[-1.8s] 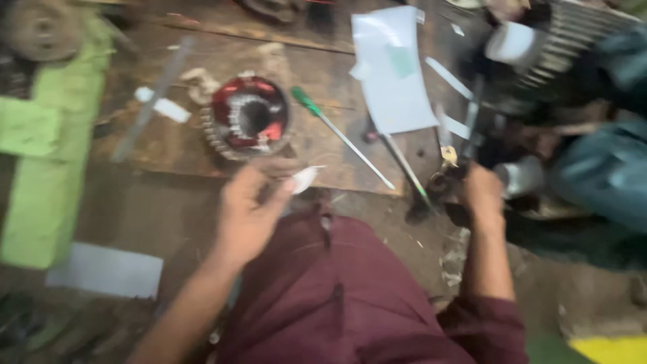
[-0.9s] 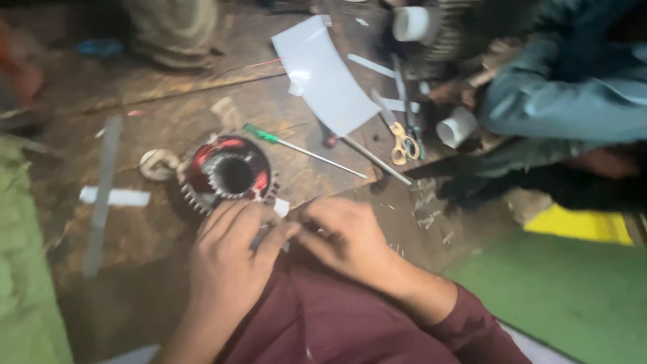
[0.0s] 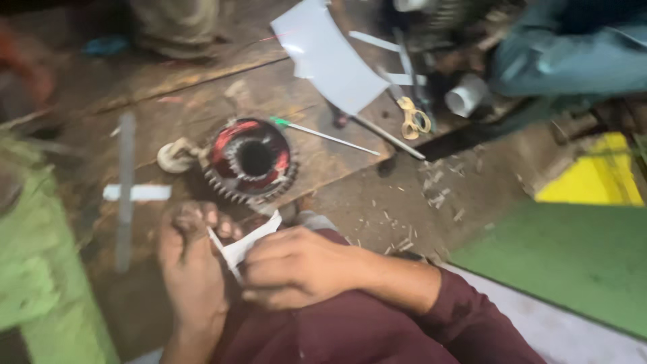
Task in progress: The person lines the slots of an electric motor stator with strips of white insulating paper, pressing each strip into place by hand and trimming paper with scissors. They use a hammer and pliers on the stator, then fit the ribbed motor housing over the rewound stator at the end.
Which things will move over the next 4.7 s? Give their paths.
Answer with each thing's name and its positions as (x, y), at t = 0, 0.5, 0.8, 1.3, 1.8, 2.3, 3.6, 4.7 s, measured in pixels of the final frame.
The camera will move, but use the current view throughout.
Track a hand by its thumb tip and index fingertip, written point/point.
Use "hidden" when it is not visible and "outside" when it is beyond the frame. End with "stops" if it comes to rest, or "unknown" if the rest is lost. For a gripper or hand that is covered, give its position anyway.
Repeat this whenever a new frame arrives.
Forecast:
white cloth tape unwinding from a roll: (248, 241) (250, 280) (258, 270) (263, 217) (217, 248) (222, 231) (281, 230) (231, 240)
narrow white cloth strip: hidden hidden (308, 285) (347, 192) (283, 238) (305, 190) (300, 289) (192, 219)
left hand: (195, 219)/(203, 225) outside outside outside (207, 286)/(200, 272) (182, 259)/(186, 244) (283, 245)/(276, 211) (210, 217)/(191, 221)
right hand: (253, 303)/(258, 287) (299, 357)/(317, 347) (360, 261)/(371, 265) (407, 200)/(403, 186) (364, 193)/(360, 212) (416, 141)/(404, 172) (320, 292)/(337, 291) (301, 127)/(309, 117)

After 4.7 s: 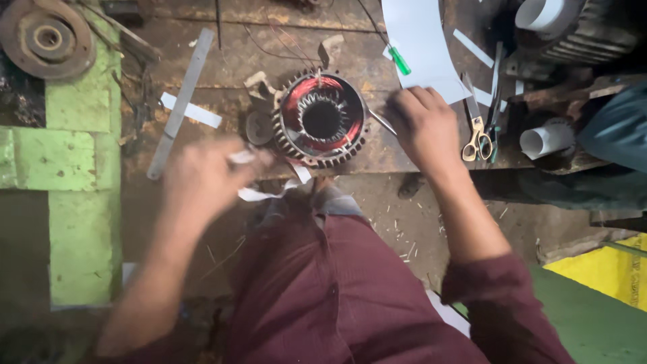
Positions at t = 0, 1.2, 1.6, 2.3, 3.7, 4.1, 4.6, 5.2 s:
green-handled long-nose pliers: (492, 121) (492, 121) (518, 82) (412, 145) (416, 203) (392, 198) (441, 186) (412, 144)
white cloth tape unwinding from a roll: (268, 192) hidden (304, 182) stops
narrow white cloth strip: (241, 158) hidden (303, 106) (323, 120) (340, 169) (281, 165) (324, 120) (324, 146)
right hand: (380, 109)/(393, 102) (506, 102)/(523, 96) (513, 77)/(531, 59) (438, 174)/(418, 132) (449, 216)/(428, 188) (430, 224)/(415, 189) (454, 202)/(444, 174) (448, 153)/(416, 130)

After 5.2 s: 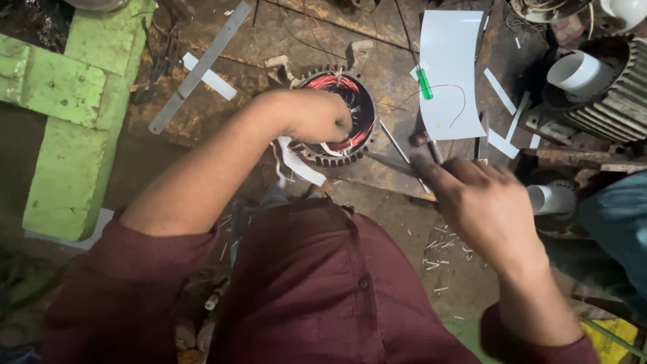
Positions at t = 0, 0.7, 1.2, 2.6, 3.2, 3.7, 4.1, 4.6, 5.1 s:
green-handled long-nose pliers: (412, 171) (410, 173) (377, 180) (399, 137) stops
red-headed hammer with metal handle: (435, 154) (435, 154) (435, 154) (435, 154) (435, 154) (435, 154) (438, 156) (462, 181) (558, 170)
narrow white cloth strip: (329, 150) (344, 152) (345, 148) (351, 145) (357, 158) (346, 148) (377, 164) (350, 152) (332, 158)
left hand: (338, 137)/(336, 137) (342, 135)/(330, 131) (348, 140)/(346, 139) (341, 148)/(350, 128) (355, 119)/(337, 127) (333, 108)/(322, 110) (360, 154)/(341, 144) (353, 156)/(335, 135) (313, 170)/(314, 163)
right hand: (444, 189)/(419, 158) (445, 189)/(423, 157) (381, 202)/(383, 179) (343, 167)/(355, 155) (410, 180)/(390, 195) (347, 202)/(362, 202) (442, 158)/(451, 151) (470, 208)/(476, 184) (467, 215)/(461, 179)

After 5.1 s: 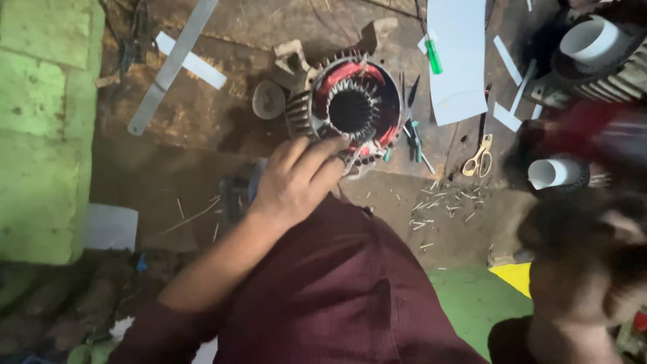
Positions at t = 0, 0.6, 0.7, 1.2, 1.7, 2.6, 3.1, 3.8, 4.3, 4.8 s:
red-headed hammer with metal handle: (596, 167) (420, 146) (486, 125) (414, 171) (390, 173) (501, 155) (437, 139) stops
narrow white cloth strip: (354, 160) (359, 158) (356, 160) (353, 165) (353, 164) (371, 153) (385, 158) (374, 137) (381, 174) (374, 163)
left hand: (333, 173)/(335, 166) (334, 172)/(333, 166) (332, 172)/(331, 165) (330, 170)/(320, 170) (329, 172)/(321, 170) (362, 165)/(357, 142) (377, 144)/(363, 138) (382, 82)/(374, 91) (387, 182)/(378, 179) (381, 210)/(374, 198)
right hand: (497, 213)/(492, 177) (453, 177)/(428, 144) (461, 150)/(442, 112) (430, 185)/(426, 157) (404, 207)/(404, 170) (489, 178)/(508, 149) (389, 164)/(404, 142) (389, 163)/(381, 167) (390, 230)/(395, 218) (379, 178)/(370, 161)

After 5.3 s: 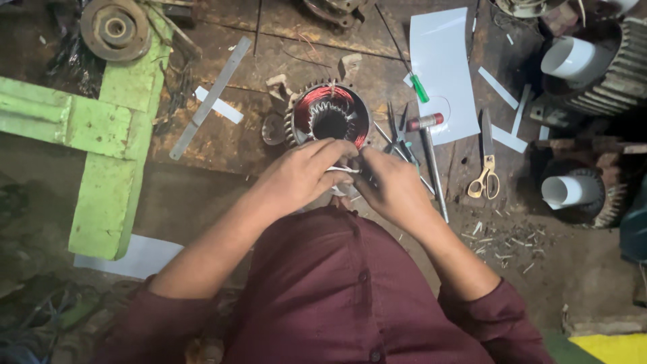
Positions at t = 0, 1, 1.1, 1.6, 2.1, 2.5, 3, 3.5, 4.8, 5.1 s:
gold-handled scissors: (488, 163) (488, 163) (488, 163) (488, 163) (492, 164) (486, 169) (371, 187) (376, 201) (481, 167) (481, 167)
white cloth tape unwinding from a roll: (273, 129) (273, 129) (273, 129) (273, 129) (273, 129) (273, 129) (273, 129) (273, 129) (275, 188) (186, 161)
narrow white cloth strip: (344, 169) (335, 160) (340, 159) (349, 164) (330, 165) (339, 167) (341, 166) (284, 168) hidden hidden
left hand: (346, 179)/(352, 153) (317, 181)/(302, 180) (317, 175)/(302, 175) (345, 186)/(357, 171) (315, 177)/(304, 175) (328, 183)/(320, 176) (330, 184)/(326, 181) (274, 185)/(262, 190) (254, 191)/(249, 174) (275, 196)/(280, 198)
right hand: (357, 181)/(361, 158) (362, 169)/(362, 161) (361, 169)/(361, 160) (378, 201)/(381, 183) (481, 183)/(500, 174) (463, 204)/(454, 199) (419, 184)/(368, 207) (395, 232)/(384, 224) (308, 179)/(307, 162) (340, 164)/(325, 164)

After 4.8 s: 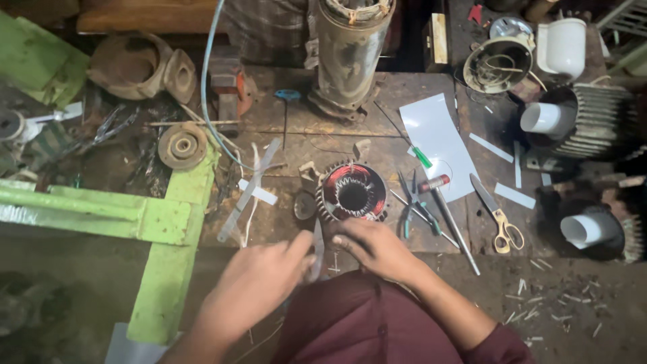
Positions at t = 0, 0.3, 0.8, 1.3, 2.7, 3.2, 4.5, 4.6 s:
white cloth tape unwinding from a roll: (316, 253) (259, 259) stops
thin bent piece of copper wire: (446, 164) (446, 164) (446, 164) (446, 164) (446, 164) (446, 164) (446, 164) (456, 172)
left hand: (300, 256)/(295, 242) (317, 260)/(321, 261) (332, 223)/(329, 223) (332, 218)/(344, 205) (336, 222)/(336, 212) (329, 223)/(336, 205) (441, 214)/(432, 211) (442, 222)/(430, 220)
right hand: (344, 242)/(341, 228) (368, 226)/(354, 229) (364, 237)/(356, 233) (360, 231)/(347, 226) (354, 233)/(352, 218) (350, 240)/(340, 218) (505, 226)/(502, 232) (476, 194)/(476, 193)

